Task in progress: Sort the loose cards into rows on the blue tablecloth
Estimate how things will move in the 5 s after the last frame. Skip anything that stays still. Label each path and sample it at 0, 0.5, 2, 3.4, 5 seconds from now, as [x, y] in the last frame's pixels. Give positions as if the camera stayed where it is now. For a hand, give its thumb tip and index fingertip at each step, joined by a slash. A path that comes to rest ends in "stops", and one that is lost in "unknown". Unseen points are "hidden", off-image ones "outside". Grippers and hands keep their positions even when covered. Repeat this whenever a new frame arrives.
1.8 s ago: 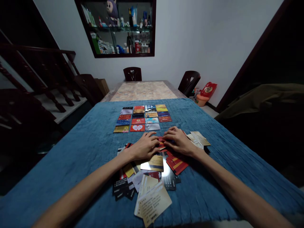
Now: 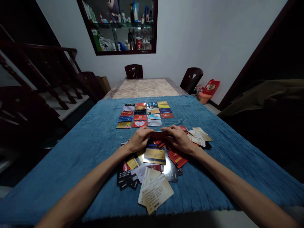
red card with gold lettering: [159, 136] [158, 134] [156, 131] [126, 112] [126, 114]
left hand: [150, 135]/[156, 134] [148, 136]/[155, 129] [146, 133]/[153, 126] [120, 116]/[125, 111] [119, 119]/[125, 117]
right hand: [166, 136]/[160, 130] [166, 135]/[161, 130] [164, 135]/[161, 127] [133, 115]/[131, 111] [133, 115]/[132, 116]

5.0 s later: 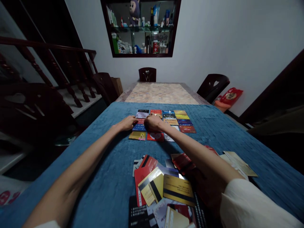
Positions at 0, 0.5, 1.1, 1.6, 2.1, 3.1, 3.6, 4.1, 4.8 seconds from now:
gold card with black stripe: [178, 189] [178, 189] [178, 189] [177, 186] [164, 177] [163, 171] [162, 161] [160, 159] [159, 155]
left hand: [132, 126]/[138, 124] [135, 127]/[140, 123] [147, 150]/[153, 142] [158, 175]/[163, 164] [162, 183]/[163, 177] [157, 175]/[161, 174] [155, 162]/[158, 165] [152, 161]/[158, 157] [149, 157]/[157, 153]
right hand: [148, 123]/[146, 124] [151, 129]/[147, 125] [158, 149]/[153, 149] [172, 180]/[168, 170] [167, 179]/[165, 169] [171, 175]/[164, 167] [173, 161]/[167, 162] [175, 160]/[170, 162] [172, 155]/[161, 150]

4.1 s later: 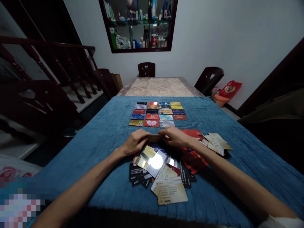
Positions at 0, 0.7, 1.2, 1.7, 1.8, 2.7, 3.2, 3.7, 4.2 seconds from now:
gold card with black stripe: [154, 138] [153, 135] [152, 133] [150, 131] [150, 131] [153, 127] [154, 119] [153, 107] [153, 105]
left hand: [147, 139]/[152, 137] [145, 136]/[151, 133] [143, 134]/[149, 130] [142, 132]/[148, 127] [142, 132]/[147, 127] [145, 134]/[149, 122] [147, 124]/[152, 114] [147, 112]/[151, 105] [147, 108]/[151, 105]
right hand: [166, 139]/[162, 141] [164, 136]/[155, 132] [160, 134]/[154, 126] [158, 132]/[153, 126] [159, 131]/[153, 125] [159, 130]/[156, 123] [161, 124]/[158, 116] [159, 112]/[157, 107] [158, 109]/[157, 106]

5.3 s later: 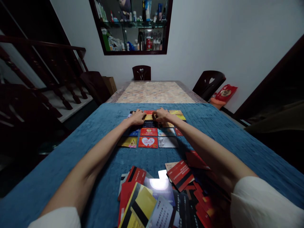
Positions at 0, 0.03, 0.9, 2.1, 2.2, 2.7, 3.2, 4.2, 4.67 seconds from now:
red card with gold lettering: [181, 175] [181, 175] [181, 175] [181, 175] [183, 175] [176, 171] [172, 169] [170, 163] [168, 162]
left hand: [143, 120]/[146, 118] [143, 121]/[146, 118] [143, 120]/[146, 118] [179, 185]/[185, 178] [183, 193]/[191, 183] [177, 191]/[175, 181] [170, 182]/[169, 175] [161, 162]/[165, 164] [155, 163]/[164, 159]
right hand: [156, 120]/[153, 118] [156, 120]/[153, 118] [156, 120]/[154, 116] [181, 160]/[178, 160] [183, 167]/[180, 165] [183, 175]/[178, 168] [179, 178]/[174, 170] [184, 163]/[176, 161] [183, 164]/[175, 158]

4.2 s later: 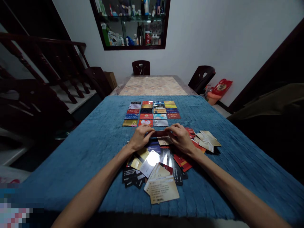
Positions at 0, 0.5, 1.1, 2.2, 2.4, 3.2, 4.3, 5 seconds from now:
red card with gold lettering: [160, 134] [159, 134] [158, 132] [149, 125] [143, 120] [133, 110] [132, 112] [132, 111]
left hand: [153, 131]/[156, 133] [150, 133]/[156, 131] [147, 132]/[153, 128] [141, 130]/[147, 120] [135, 125]/[142, 115] [125, 113]/[131, 110] [128, 113]/[130, 113] [127, 114]/[129, 114]
right hand: [169, 132]/[164, 131] [169, 133]/[163, 130] [165, 137]/[162, 128] [156, 130]/[154, 120] [150, 125]/[148, 116] [138, 113]/[138, 110] [138, 112]/[138, 112] [138, 114]/[138, 113]

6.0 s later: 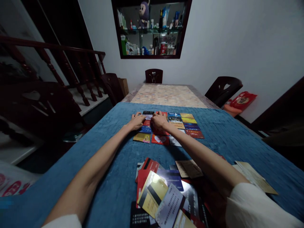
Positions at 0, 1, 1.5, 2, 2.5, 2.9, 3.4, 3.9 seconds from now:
black card with beige printed back: outside outside outside [188, 225] [177, 192] [175, 186] [175, 181] [175, 173]
left hand: [141, 122]/[147, 120] [174, 175]/[179, 162] [175, 210]/[180, 173] [172, 188]/[176, 168] [176, 204]/[176, 188] [173, 193]/[175, 179] [174, 195]/[173, 179] [165, 174]/[167, 175]
right hand: [152, 122]/[151, 122] [183, 157]/[177, 151] outside/[182, 208] outside/[177, 220] [180, 193]/[174, 177] [181, 196]/[177, 174] [179, 192]/[176, 173] [180, 188]/[177, 171]

